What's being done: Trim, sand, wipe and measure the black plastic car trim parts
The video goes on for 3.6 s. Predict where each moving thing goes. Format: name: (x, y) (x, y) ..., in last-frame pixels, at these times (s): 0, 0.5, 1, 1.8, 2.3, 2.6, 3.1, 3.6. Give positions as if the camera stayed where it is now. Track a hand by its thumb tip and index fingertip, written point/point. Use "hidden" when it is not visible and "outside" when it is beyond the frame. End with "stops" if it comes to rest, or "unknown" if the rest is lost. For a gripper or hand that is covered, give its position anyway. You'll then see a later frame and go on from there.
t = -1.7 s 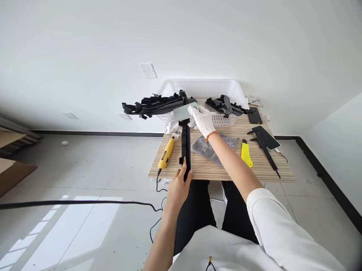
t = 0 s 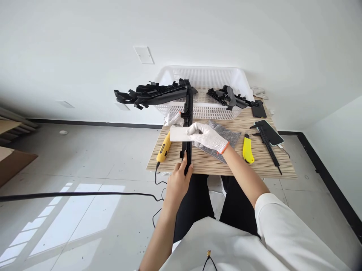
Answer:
green and white sanding block: (183, 134) (183, 131) (181, 126) (181, 132) (180, 134) (182, 129) (182, 124) (184, 123)

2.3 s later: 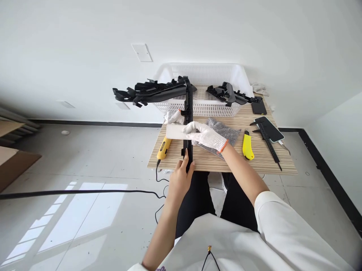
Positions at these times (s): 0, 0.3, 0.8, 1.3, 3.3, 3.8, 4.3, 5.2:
green and white sanding block: (179, 132) (181, 127) (181, 122) (183, 121) (183, 125) (183, 126) (184, 128) (183, 132)
right hand: (187, 133)/(189, 131) (188, 130)/(188, 129) (187, 131)/(189, 129) (188, 129)/(189, 128) (186, 117)/(190, 129) (185, 120)/(191, 132) (188, 119)/(198, 133) (187, 117)/(195, 129)

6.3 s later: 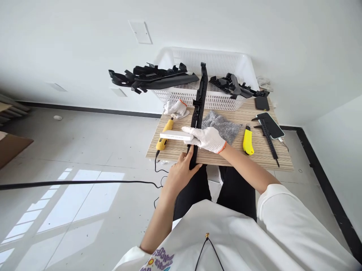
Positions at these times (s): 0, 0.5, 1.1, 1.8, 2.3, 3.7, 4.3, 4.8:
long black plastic trim part: (199, 111) (201, 85) (198, 83) (205, 85) (201, 85) (201, 84) (202, 84) (204, 84)
green and white sanding block: (177, 136) (185, 121) (196, 100) (194, 100) (191, 103) (192, 104) (197, 102) (197, 101)
left hand: (199, 163)/(193, 146) (204, 148)/(194, 130) (201, 138)/(191, 122) (200, 140)/(193, 124) stops

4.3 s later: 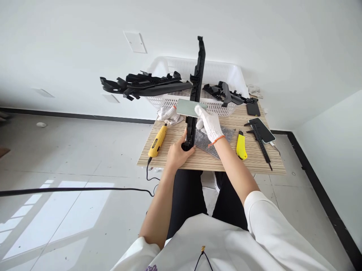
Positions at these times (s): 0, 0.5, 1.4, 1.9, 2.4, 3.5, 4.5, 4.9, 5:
long black plastic trim part: (196, 91) (198, 92) (197, 88) (193, 85) (176, 85) (184, 85) (187, 83) stops
green and white sanding block: (191, 108) (191, 107) (198, 120) (190, 113) (187, 121) (193, 118) (192, 118) (194, 110) (199, 116)
left hand: (194, 146)/(186, 130) (195, 147)/(187, 131) (194, 142)/(187, 135) (193, 144)/(188, 133) (194, 145)/(191, 139) stops
right hand: (190, 108)/(198, 122) (191, 109)/(195, 116) (198, 130)/(204, 115) (190, 126)/(191, 120) (186, 129)/(188, 125) (189, 127)/(192, 123) (188, 129)/(193, 127) (193, 126)/(195, 114) (197, 126)/(198, 115)

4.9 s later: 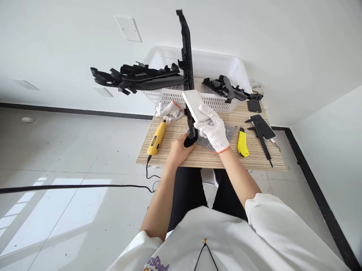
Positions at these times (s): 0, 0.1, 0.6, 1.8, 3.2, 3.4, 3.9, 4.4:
long black plastic trim part: (188, 77) (188, 77) (187, 78) (188, 79) (190, 82) (194, 82) (192, 86) (193, 86)
green and white sanding block: (196, 106) (200, 112) (203, 112) (186, 121) (188, 139) (184, 140) (182, 144) (180, 146)
left hand: (194, 143)/(193, 135) (194, 143)/(193, 135) (194, 143)/(193, 135) (194, 143)/(192, 136) (196, 145)/(191, 139) (196, 145)/(192, 139) (194, 148)/(188, 140) (197, 148)/(191, 143)
right hand: (195, 123)/(196, 110) (198, 123)/(199, 111) (209, 109)/(208, 108) (188, 108)/(193, 118) (197, 141)/(202, 137) (190, 147)/(195, 141) stops

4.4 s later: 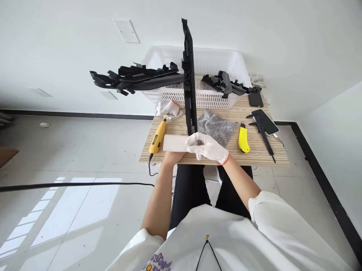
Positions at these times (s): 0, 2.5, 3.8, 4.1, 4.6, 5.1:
green and white sanding block: (178, 144) (184, 134) (179, 147) (183, 142) stops
right hand: (188, 145)/(191, 140) (182, 134)/(193, 141) (182, 139)/(192, 144) (183, 139)/(192, 143) (183, 140)/(191, 144) (183, 137)/(191, 143)

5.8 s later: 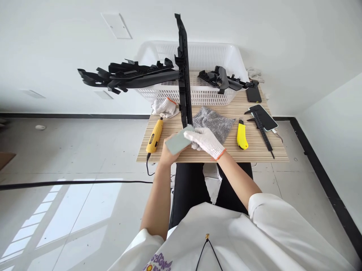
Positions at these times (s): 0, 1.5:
long black plastic trim part: (183, 78) (207, 79)
green and white sanding block: (180, 140) (205, 139)
left hand: (189, 143)/(184, 135) (210, 144)/(206, 137)
right hand: (181, 134)/(190, 139) (213, 126)/(217, 133)

